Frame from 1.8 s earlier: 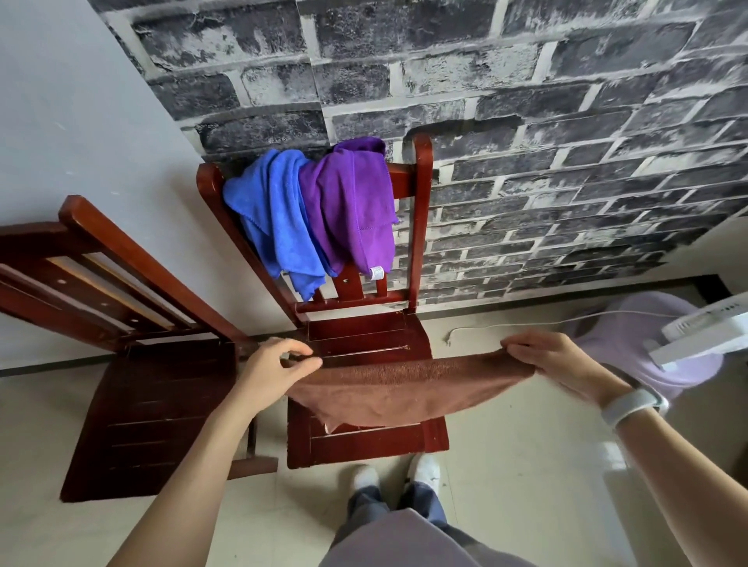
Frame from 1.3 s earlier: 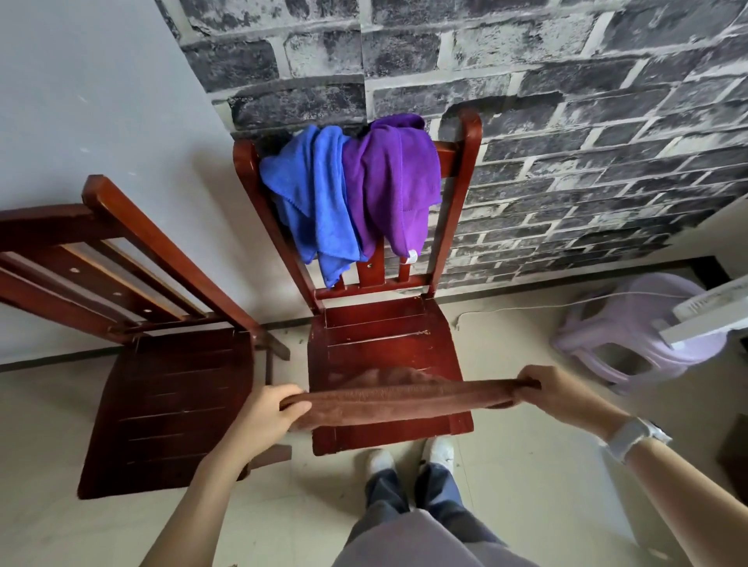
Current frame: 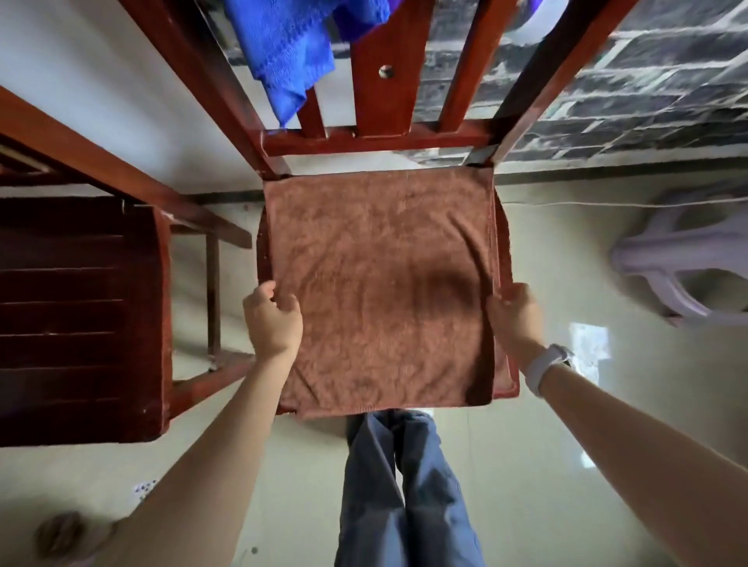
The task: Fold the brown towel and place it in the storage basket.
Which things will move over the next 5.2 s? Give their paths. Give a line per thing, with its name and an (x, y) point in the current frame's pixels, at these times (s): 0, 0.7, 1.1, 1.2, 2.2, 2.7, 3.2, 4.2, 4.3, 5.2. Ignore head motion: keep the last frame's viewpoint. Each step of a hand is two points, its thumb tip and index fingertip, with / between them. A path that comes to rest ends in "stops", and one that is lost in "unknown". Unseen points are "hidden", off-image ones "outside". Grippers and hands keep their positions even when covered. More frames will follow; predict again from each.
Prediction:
brown towel: (383, 290) (384, 285) (387, 285) (388, 285) (394, 282) (392, 280) (392, 281) (396, 294) stops
left hand: (286, 293)/(272, 283) (291, 390)/(291, 397) (304, 390)/(297, 396) (298, 392)/(295, 392) (305, 407)/(301, 409) (298, 405)/(296, 405) (296, 401)/(297, 403) (264, 404)/(268, 406) (262, 400)/(270, 406) (253, 399)/(255, 397)
right hand: (494, 294)/(501, 288) (487, 387)/(482, 394) (505, 363)/(501, 365) (510, 364)/(504, 365) (515, 379)/(512, 385) (509, 385)/(504, 398) (498, 383)/(494, 389) (542, 382)/(538, 385) (543, 375)/(541, 381) (561, 377)/(568, 369)

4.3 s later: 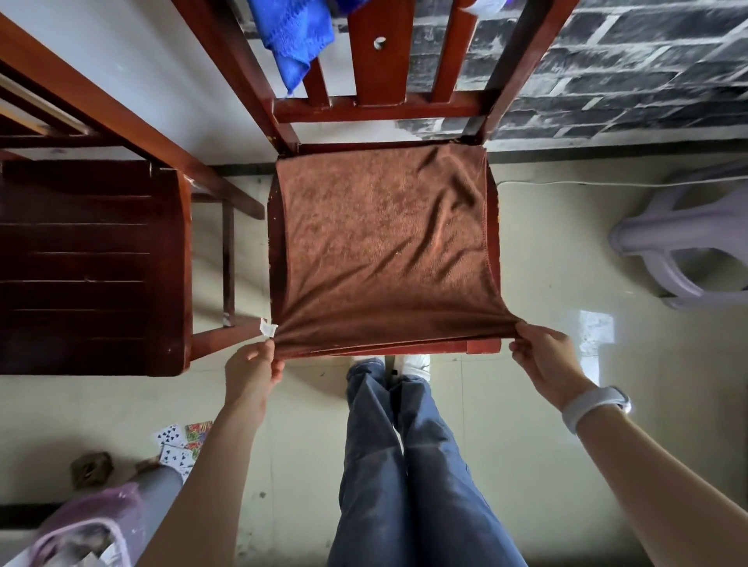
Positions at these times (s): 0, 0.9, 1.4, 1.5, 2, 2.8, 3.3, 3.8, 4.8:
brown towel: (388, 251) (389, 245) (411, 211) (403, 212) (390, 245) (398, 356) (416, 263) (391, 419) (394, 246)
left hand: (270, 338)/(277, 343) (262, 333)/(264, 329) (171, 228)/(165, 173) (108, 171)/(107, 122) (11, 191)/(24, 158) (112, 323)/(88, 325) outside (50, 391)/(72, 397) (268, 132)/(268, 129)
right hand: (517, 326)/(514, 330) (530, 325)/(535, 317) (676, 209)/(676, 160) outside outside outside outside (741, 383)/(743, 400) (516, 133)/(509, 126)

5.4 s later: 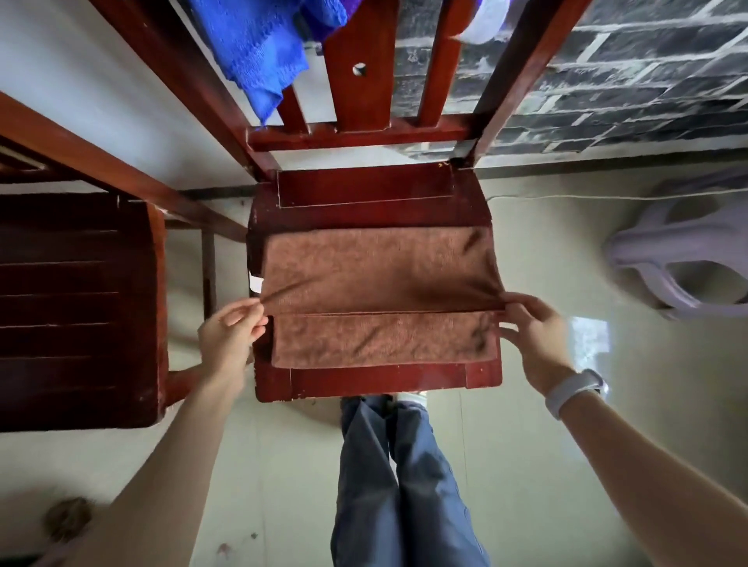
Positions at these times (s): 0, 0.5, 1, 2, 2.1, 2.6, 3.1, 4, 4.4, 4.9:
brown towel: (383, 295) (388, 305) (386, 311) (387, 310) (386, 310) (382, 310) (382, 310) (382, 311) (374, 311) (332, 311)
left hand: (261, 306)/(258, 300) (275, 366)/(270, 356) (276, 361)/(273, 359) (276, 357)/(277, 357) (274, 356)/(275, 355) (292, 338)/(279, 320) (343, 288)/(333, 252) (339, 337)/(323, 307) (321, 322)/(318, 307) (295, 333)/(296, 331)
right hand: (507, 309)/(498, 299) (506, 349)/(504, 339) (492, 364)/(496, 359) (384, 350)/(380, 358) (383, 353)/(378, 360) (386, 348)/(370, 324) (402, 299)/(398, 266) (485, 302)/(484, 315) (448, 297)/(442, 301) (321, 262)/(313, 256)

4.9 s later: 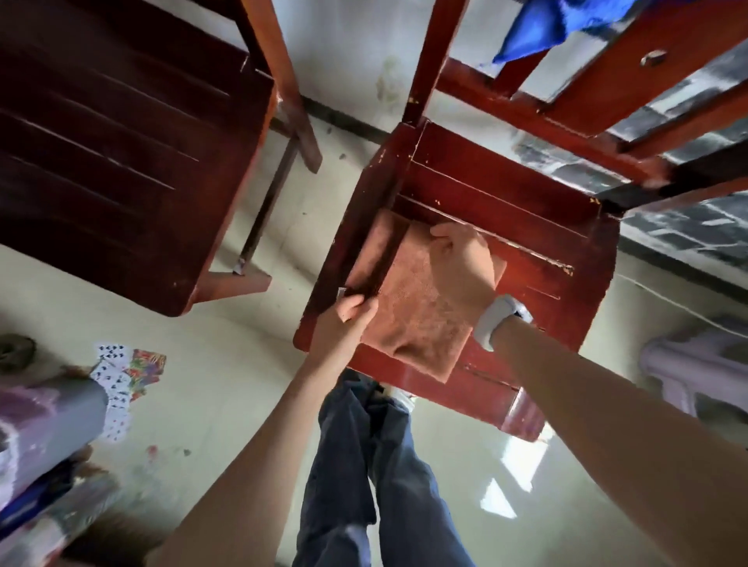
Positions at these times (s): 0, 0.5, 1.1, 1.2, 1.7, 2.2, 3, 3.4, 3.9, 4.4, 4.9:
brown towel: (421, 295) (410, 292) (407, 290) (407, 290) (410, 283) (404, 290) (445, 285) (520, 367) outside outside outside
left hand: (375, 299)/(367, 295) (344, 304)/(340, 290) (335, 292)/(329, 289) (338, 292)/(327, 292) (353, 305)/(333, 273) (427, 248)/(434, 205) (431, 240)/(422, 228) (499, 305)/(493, 262) outside outside outside
right hand: (442, 241)/(430, 230) (404, 224)/(398, 221) (396, 261)/(389, 232) (390, 269)/(387, 235) (380, 345)/(373, 309) (426, 342)/(438, 354) (493, 316)/(486, 316) (618, 400)/(615, 381) outside outside outside

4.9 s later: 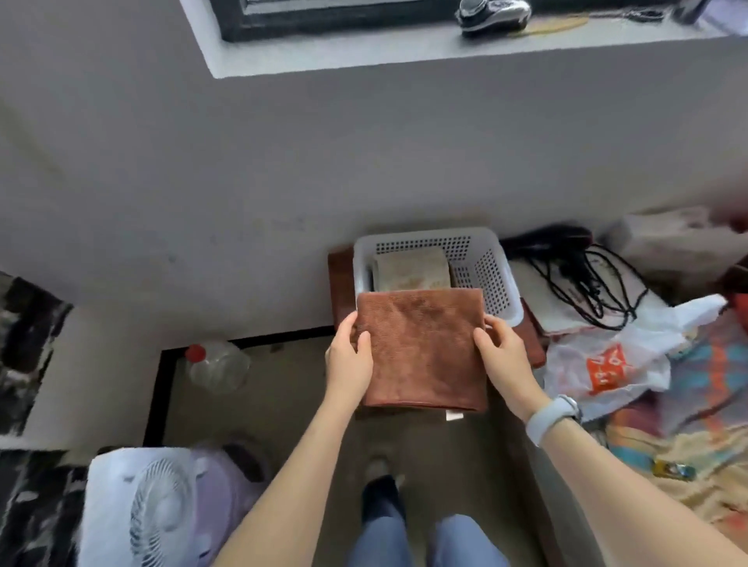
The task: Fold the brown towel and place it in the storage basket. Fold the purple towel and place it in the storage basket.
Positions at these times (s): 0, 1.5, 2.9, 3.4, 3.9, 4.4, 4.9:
brown towel: (422, 350) (415, 283) hidden hidden hidden hidden hidden
left hand: (363, 331)/(356, 309) (387, 268)/(375, 256) unknown
right hand: (476, 325)/(470, 310) (416, 259)/(410, 252) unknown

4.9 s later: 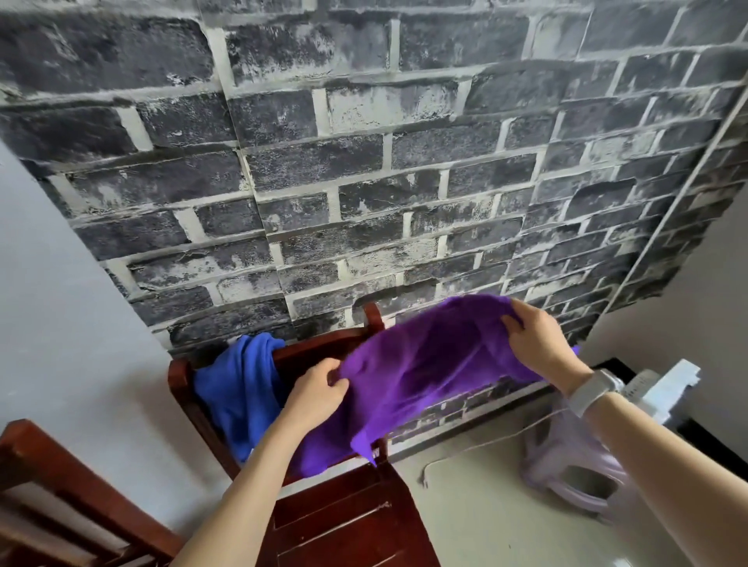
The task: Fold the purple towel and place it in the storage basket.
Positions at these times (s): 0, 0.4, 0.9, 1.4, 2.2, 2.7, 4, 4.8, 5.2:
purple towel: (421, 368) (459, 396) (431, 480) (394, 442) (418, 508) (374, 489) (364, 490) (376, 521) (367, 523)
left hand: (347, 377)/(344, 368) (431, 381)/(430, 368) (426, 393)/(422, 414) (353, 376)/(353, 397) (363, 463)/(368, 456) (336, 448)/(349, 443) (246, 479)/(265, 466) (269, 513)/(263, 492) (245, 539)/(246, 521)
right hand: (508, 317)/(502, 314) (456, 312)/(441, 312) (489, 431)/(493, 415) (395, 466)/(390, 468) (402, 472)/(394, 482) (391, 474)/(387, 470) (479, 413)/(469, 418) (487, 441)/(469, 437) (464, 481)/(455, 459)

